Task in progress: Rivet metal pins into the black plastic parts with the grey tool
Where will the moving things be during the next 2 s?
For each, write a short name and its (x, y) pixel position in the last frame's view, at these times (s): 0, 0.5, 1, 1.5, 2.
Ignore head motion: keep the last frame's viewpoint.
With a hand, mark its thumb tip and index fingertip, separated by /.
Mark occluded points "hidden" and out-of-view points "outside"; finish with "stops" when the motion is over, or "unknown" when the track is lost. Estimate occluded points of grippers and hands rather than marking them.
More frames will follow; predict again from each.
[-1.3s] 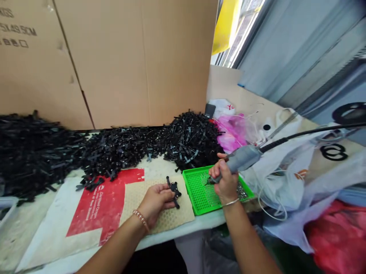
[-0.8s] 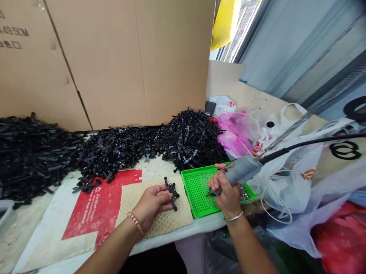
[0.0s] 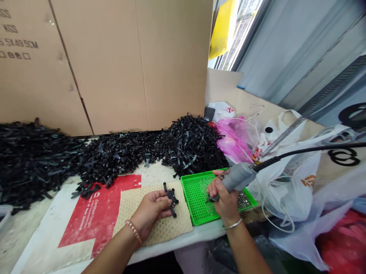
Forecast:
grey electric riveting tool: (236, 178) (234, 178) (243, 174) (200, 167) (200, 167)
right hand: (215, 179)/(216, 173) (213, 179)/(214, 175) (218, 172)/(217, 163) (182, 167)/(183, 162) (181, 168)/(183, 163)

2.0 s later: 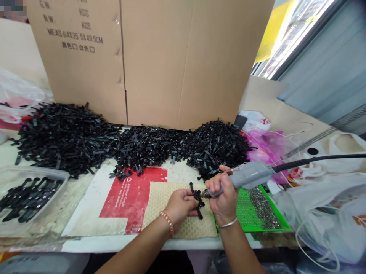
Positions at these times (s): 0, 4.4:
left hand: (201, 204)/(201, 196) (90, 171)/(92, 175)

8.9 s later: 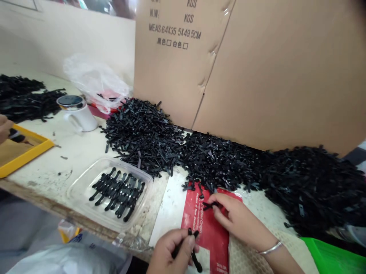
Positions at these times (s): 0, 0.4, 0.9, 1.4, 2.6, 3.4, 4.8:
short black plastic link: (210, 205) outside outside hidden hidden hidden hidden
right hand: (215, 210)/(208, 205) (246, 273)/outside outside outside outside/(252, 266) outside/(249, 262) outside

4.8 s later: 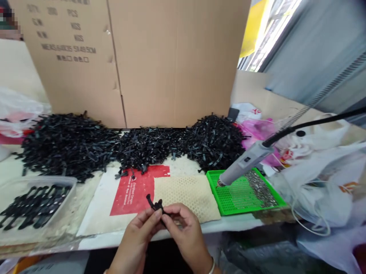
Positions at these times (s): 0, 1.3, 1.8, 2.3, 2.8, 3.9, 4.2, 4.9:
grey electric riveting tool: (245, 163) (279, 178) (276, 177) (275, 177) (272, 176) (240, 154) stops
black plastic hinged assembly: (157, 207) (203, 189) stops
left hand: (163, 212)/(161, 210) (210, 188)/(204, 189) (209, 188)/(204, 189) (207, 189)/(203, 189) (205, 189)/(203, 189) (210, 190)/(203, 189) stops
right hand: (164, 219)/(163, 213) (254, 177)/(254, 170) (251, 177)/(252, 170) (250, 177)/(250, 172) (249, 176)/(249, 174) (223, 156)/(221, 152) (224, 156)/(222, 152) (221, 158)/(220, 154)

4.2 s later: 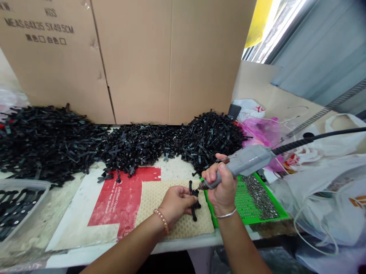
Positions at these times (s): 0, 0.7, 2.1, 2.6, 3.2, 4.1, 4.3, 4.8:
grey electric riveting tool: (240, 164) (238, 166) (271, 178) (277, 191) (275, 191) (245, 177) stops
right hand: (220, 163)/(218, 158) (216, 166)/(216, 160) (247, 176)/(247, 171) (249, 188)/(249, 181) (247, 188)/(248, 185) (222, 178)/(220, 171) (223, 178)/(221, 171) (220, 178)/(218, 171)

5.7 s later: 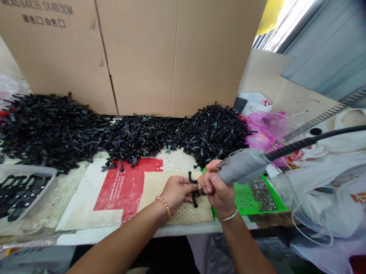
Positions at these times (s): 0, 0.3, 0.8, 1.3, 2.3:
grey electric riveting tool: (237, 167) (237, 168) (286, 190) (282, 187) (250, 163)
left hand: (200, 186)/(197, 188) (202, 187)/(196, 189) (200, 192)/(198, 187) stops
right hand: (212, 173)/(210, 169) (213, 177)/(211, 168) (257, 185)/(257, 181) (253, 184)/(253, 177) (228, 163)/(226, 156)

